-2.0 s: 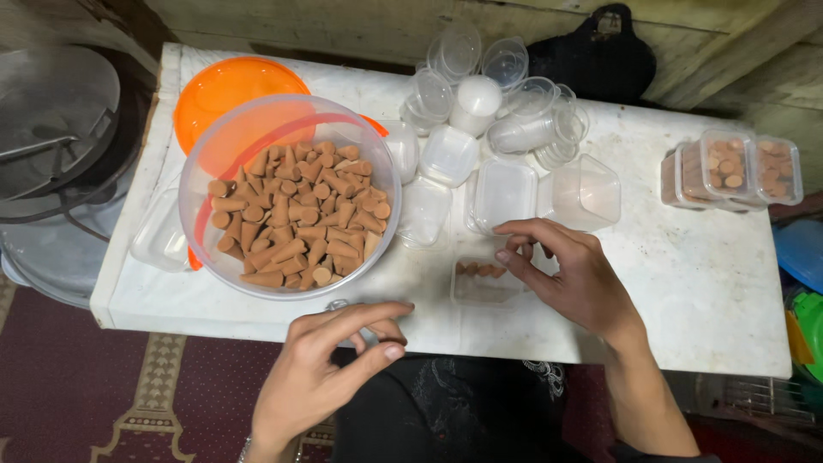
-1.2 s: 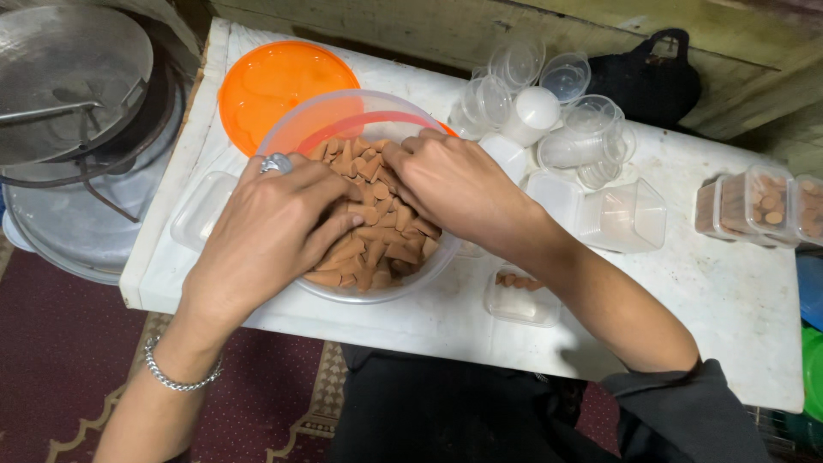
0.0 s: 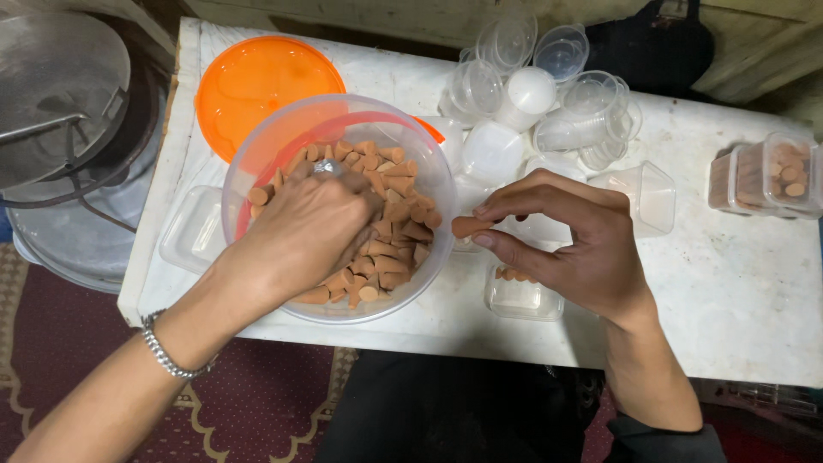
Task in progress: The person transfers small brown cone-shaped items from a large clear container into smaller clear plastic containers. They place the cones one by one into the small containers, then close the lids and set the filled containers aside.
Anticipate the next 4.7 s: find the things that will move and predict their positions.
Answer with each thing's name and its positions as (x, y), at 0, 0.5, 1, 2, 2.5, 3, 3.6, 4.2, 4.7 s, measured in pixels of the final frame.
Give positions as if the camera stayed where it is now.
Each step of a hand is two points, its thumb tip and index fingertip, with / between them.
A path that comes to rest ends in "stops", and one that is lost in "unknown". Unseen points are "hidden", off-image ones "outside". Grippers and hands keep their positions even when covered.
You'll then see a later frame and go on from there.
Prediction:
small brown cone: (471, 226) (496, 239) (573, 279) hidden hidden hidden (516, 286) (504, 290) (504, 290)
small brown cone: hidden (398, 232) (528, 294) hidden hidden (501, 289) stops
left hand: (352, 216)/(344, 239) (404, 245)/(401, 230) (526, 303)/(528, 303) (510, 286)/(514, 280) (512, 291)/(519, 281) (505, 297)/(508, 274) (506, 303)/(502, 276) (390, 356)/(371, 316) (309, 214)/(297, 208)
right hand: (476, 233)/(485, 215) (504, 248)/(506, 224) (584, 286)/(595, 275) (528, 290)/(521, 291) (525, 291)/(520, 290) (524, 289)/(517, 286) (528, 291)/(519, 288) (467, 238)/(465, 232) (372, 226)/(373, 222)

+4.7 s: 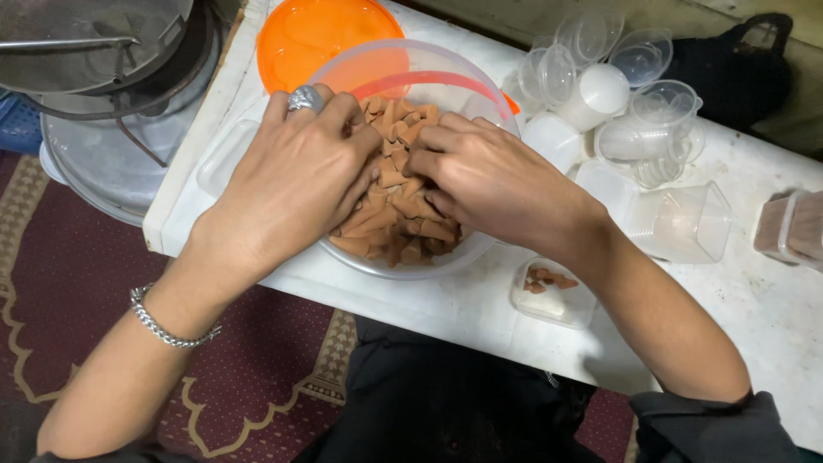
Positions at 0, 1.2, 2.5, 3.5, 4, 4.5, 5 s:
small brown cone: hidden (478, 156) (618, 276) (598, 291) (580, 293) (526, 300) (523, 297)
left hand: (371, 162)/(359, 155) (389, 180)/(390, 170) (577, 294)/(571, 289) (555, 301)/(557, 289) (530, 273)/(541, 259) (536, 286)/(544, 262) (537, 286)/(542, 262)
right hand: (429, 190)/(430, 186) (486, 157)/(486, 138) (643, 276)/(647, 267) (623, 293)/(626, 284) (603, 297)/(605, 291) (547, 302)/(546, 305) (535, 298)/(535, 305)

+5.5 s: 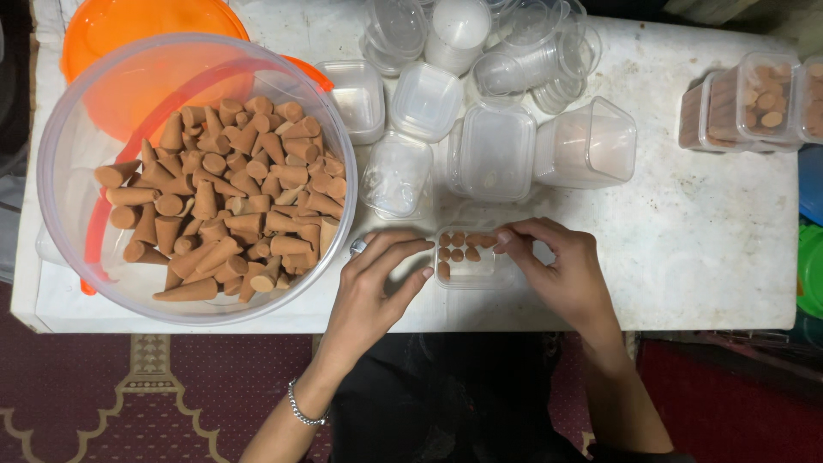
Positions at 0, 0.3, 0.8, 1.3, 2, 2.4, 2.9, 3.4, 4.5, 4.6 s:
small brown cone: hidden hidden hidden hidden hidden (299, 173) (368, 207) (476, 250) (483, 256) (483, 255)
small brown cone: hidden hidden hidden hidden hidden hidden (259, 150) (403, 276) hidden hidden
left hand: (433, 269)/(438, 245) (429, 301)/(435, 281) (291, 390)/(287, 357) (203, 162)/(159, 168) (232, 126)/(247, 135) (236, 143)/(222, 152) (236, 154)/(213, 167) (386, 292)/(365, 286) (466, 278)/(465, 273) (463, 280)/(462, 273)
right hand: (500, 233)/(494, 237) (493, 237)/(485, 231) (396, 232)/(389, 213) (311, 146)/(285, 138) (291, 134)/(286, 129) (272, 195)/(256, 171) (361, 221)/(350, 197) (496, 265)/(489, 250) (494, 258)/(499, 272) (495, 259)/(495, 268)

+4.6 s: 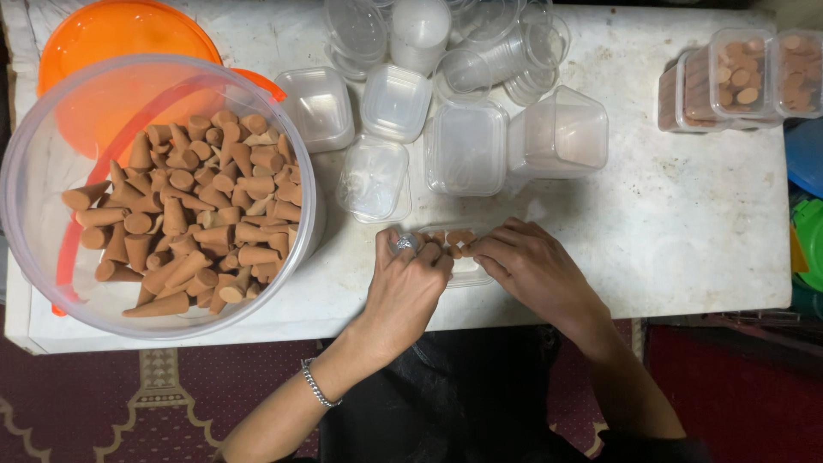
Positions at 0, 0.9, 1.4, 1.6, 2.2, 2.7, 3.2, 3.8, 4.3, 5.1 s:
small brown cone: hidden hidden hidden hidden hidden hidden hidden hidden (152, 178) (274, 251)
small brown cone: hidden hidden hidden hidden hidden hidden hidden hidden (171, 178) (359, 223)
left hand: (447, 276)/(446, 270) (426, 271)/(424, 264) (402, 297)/(403, 281) (364, 379)/(369, 364) (65, 332)/(61, 326) (109, 169)/(98, 189) (175, 143)/(176, 159) (173, 164)/(169, 176) (157, 196)/(145, 154) (259, 268)/(243, 257)
right hand: (477, 254)/(478, 263) (482, 259)/(478, 251) (475, 278)/(466, 261) (441, 286)/(434, 267) (292, 195)/(283, 188) (228, 171)/(227, 186) (210, 164)/(208, 177) (272, 151)/(244, 169) (181, 175)/(170, 159) (383, 221)/(373, 213)

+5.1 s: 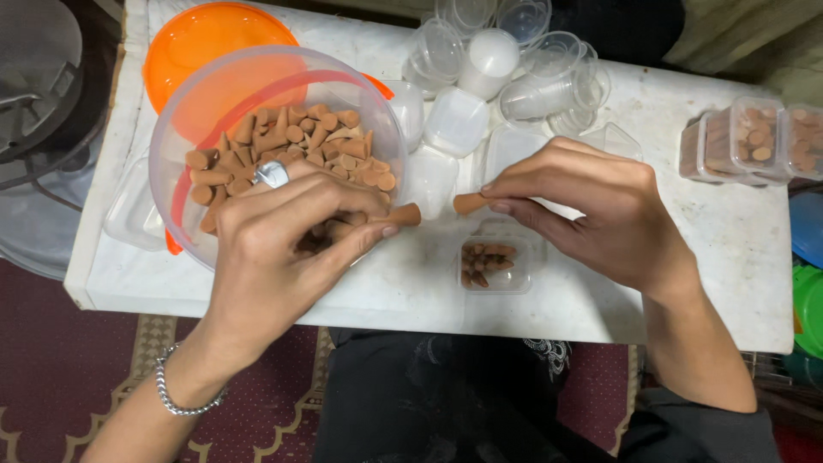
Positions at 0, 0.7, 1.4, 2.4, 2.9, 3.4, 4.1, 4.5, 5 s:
small brown cone: (401, 215) hidden hidden (490, 281) stops
small brown cone: (471, 202) (522, 280) hidden (502, 283) stops
left hand: (396, 224)/(384, 214) (506, 279)/(506, 277) (492, 275)/(513, 268) (491, 293)/(482, 281) (489, 293)/(482, 279) (482, 288)/(473, 270) (480, 291)/(476, 245) (477, 314)/(474, 294) (313, 300)/(298, 289)
right hand: (491, 203)/(486, 194) (541, 283)/(532, 282) (519, 279)/(521, 289) (510, 281)/(511, 283) (505, 278)/(511, 282) (519, 285)/(521, 295) (533, 254)/(522, 236) (536, 253)/(527, 226) (453, 189)/(440, 170)

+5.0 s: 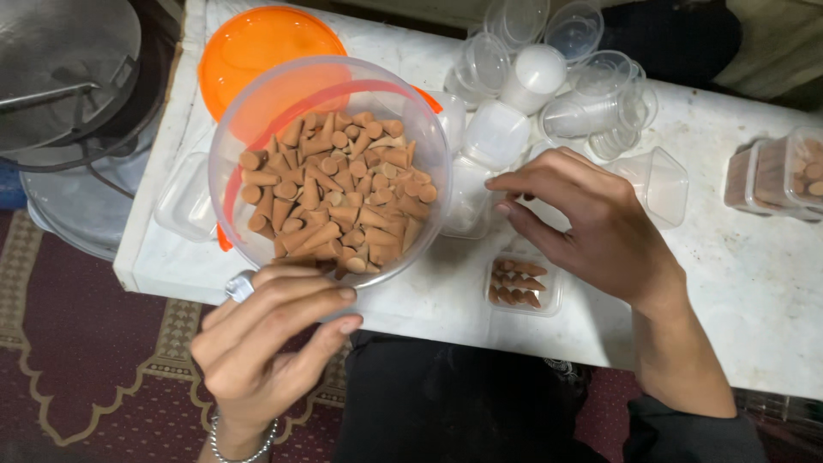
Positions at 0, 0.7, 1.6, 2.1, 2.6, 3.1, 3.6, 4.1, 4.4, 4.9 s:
small brown cone: hidden hidden (364, 139) (396, 160) (516, 205) (560, 267) hidden hidden hidden (534, 262)
small brown cone: hidden hidden hidden (340, 169) (441, 230) hidden hidden hidden (512, 259) (513, 259)
left hand: (362, 312)/(346, 299) (280, 170)/(276, 183) (313, 187)/(319, 189) (341, 184)/(346, 154) (450, 239)/(444, 220) (545, 297)/(548, 283) (513, 271)/(515, 268) (511, 272)/(511, 264) (513, 278)/(510, 266) (496, 284)/(500, 268)
right hand: (500, 208)/(489, 188) (420, 145)/(370, 123) (367, 142)/(364, 135) (405, 166)/(402, 151) (520, 218)/(532, 203) (562, 277)/(559, 258) (527, 276)/(527, 270) (528, 271)/(526, 266) (537, 269)/(532, 262) (540, 265)/(541, 260)

